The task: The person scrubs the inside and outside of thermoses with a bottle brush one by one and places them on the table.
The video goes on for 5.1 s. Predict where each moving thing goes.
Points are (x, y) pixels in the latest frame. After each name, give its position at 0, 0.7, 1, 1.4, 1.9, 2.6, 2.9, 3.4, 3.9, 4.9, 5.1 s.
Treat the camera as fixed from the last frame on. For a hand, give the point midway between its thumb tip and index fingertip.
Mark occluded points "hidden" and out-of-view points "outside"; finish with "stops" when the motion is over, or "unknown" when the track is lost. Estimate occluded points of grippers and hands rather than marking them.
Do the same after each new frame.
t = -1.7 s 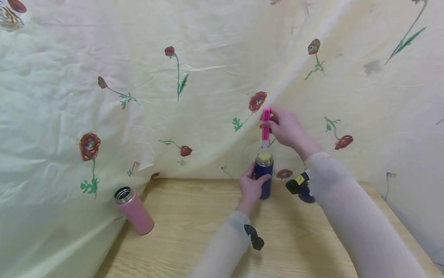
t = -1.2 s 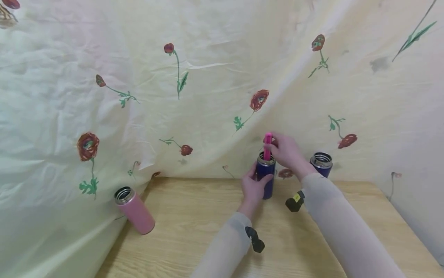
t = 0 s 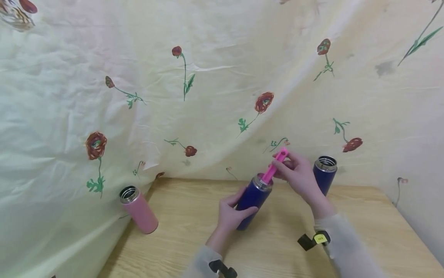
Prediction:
tall blue thermos: (253, 202) (251, 213) (250, 211) (244, 213) (249, 216) (251, 213) (250, 214) (246, 212) (244, 213) (246, 219) (244, 216)
pink-handled bottle brush with yellow sponge: (271, 172) (269, 176) (266, 174) (269, 186) (277, 198) (291, 198) (297, 197) (303, 197) (307, 196) (265, 202) (263, 201)
left hand: (259, 197) (259, 204) (258, 204) (253, 207) (255, 214) (256, 215) (255, 214) (253, 213) (251, 214) (251, 218) (249, 215)
right hand: (280, 159) (278, 161) (274, 159) (283, 171) (309, 176) (332, 177) (341, 177) (349, 180) (351, 181) (279, 197) (276, 196)

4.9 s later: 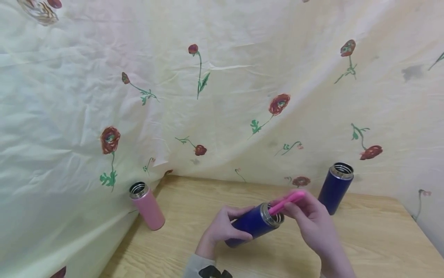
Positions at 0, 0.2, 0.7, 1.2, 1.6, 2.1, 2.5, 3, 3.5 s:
pink-handled bottle brush with yellow sponge: (277, 208) (275, 206) (277, 205) (280, 205) (283, 205) (286, 205) (293, 205) (300, 205) (305, 204)
right hand: (292, 202) (289, 202) (293, 194) (302, 192) (310, 191) (318, 191) (331, 190) (341, 189) (351, 188)

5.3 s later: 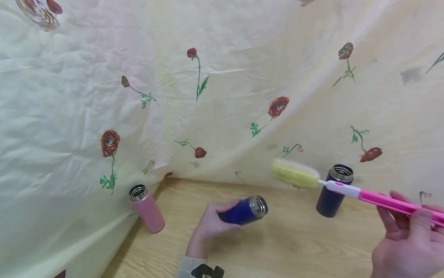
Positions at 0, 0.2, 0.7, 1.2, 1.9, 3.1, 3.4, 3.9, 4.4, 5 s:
tall blue thermos: (243, 212) (242, 213) (244, 216) (246, 215) (240, 209) (238, 203) (237, 203) (239, 207) (246, 209) (248, 211)
pink-handled bottle brush with yellow sponge: (355, 192) (328, 196) (313, 200) (316, 197) (325, 199) (318, 208) (319, 208) (321, 193) (315, 193) (308, 193)
left hand: (247, 213) (248, 214) (249, 216) (250, 217) (246, 211) (243, 207) (243, 206) (246, 196) (251, 196) (252, 197)
right hand: (432, 208) (396, 196) (368, 193) (370, 192) (379, 193) (367, 195) (375, 198) (383, 198) unknown

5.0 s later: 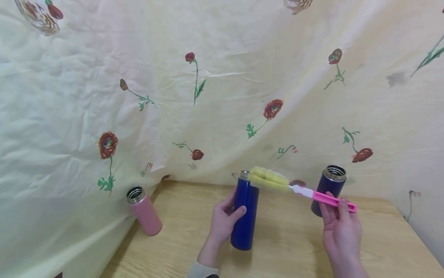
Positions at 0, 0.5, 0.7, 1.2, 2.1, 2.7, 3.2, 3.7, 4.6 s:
tall blue thermos: (246, 211) (244, 209) (242, 209) (237, 204) (243, 210) (246, 213) (239, 206) (242, 209) (247, 208)
pink-handled bottle brush with yellow sponge: (303, 192) (298, 193) (295, 195) (284, 209) (297, 198) (307, 194) (288, 214) (294, 202) (301, 196)
left hand: (250, 196) (247, 194) (245, 193) (237, 189) (247, 195) (253, 199) (241, 191) (244, 193) (254, 197)
right hand: (351, 199) (342, 198) (338, 198) (324, 199) (343, 199) (355, 200) (328, 201) (339, 199) (349, 201)

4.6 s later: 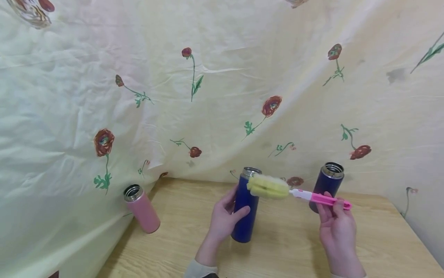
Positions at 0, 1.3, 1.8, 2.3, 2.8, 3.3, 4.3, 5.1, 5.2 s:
tall blue thermos: (246, 205) (244, 204) (238, 201) (245, 206) (248, 211) (253, 212) (248, 209) (242, 202) (241, 202)
pink-handled bottle brush with yellow sponge: (299, 194) (290, 204) (281, 223) (290, 209) (298, 196) (304, 192) (303, 192) (289, 211) (288, 212)
left hand: (252, 195) (243, 190) (237, 187) (245, 191) (256, 198) (258, 199) (253, 196) (243, 190) (242, 189)
right hand: (347, 199) (333, 196) (316, 200) unknown

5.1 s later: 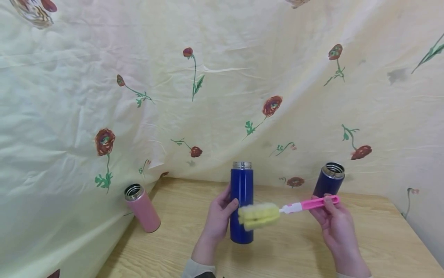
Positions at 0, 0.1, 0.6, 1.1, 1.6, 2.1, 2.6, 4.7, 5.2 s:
tall blue thermos: (242, 202) (241, 202) (241, 201) (250, 209) (253, 212) stops
pink-handled bottle brush with yellow sponge: (290, 211) (289, 212) (283, 226) (301, 201) (304, 199) (309, 196) (307, 194) (308, 195) hidden
left hand: (244, 189) (243, 189) (242, 189) (253, 194) (260, 199) stops

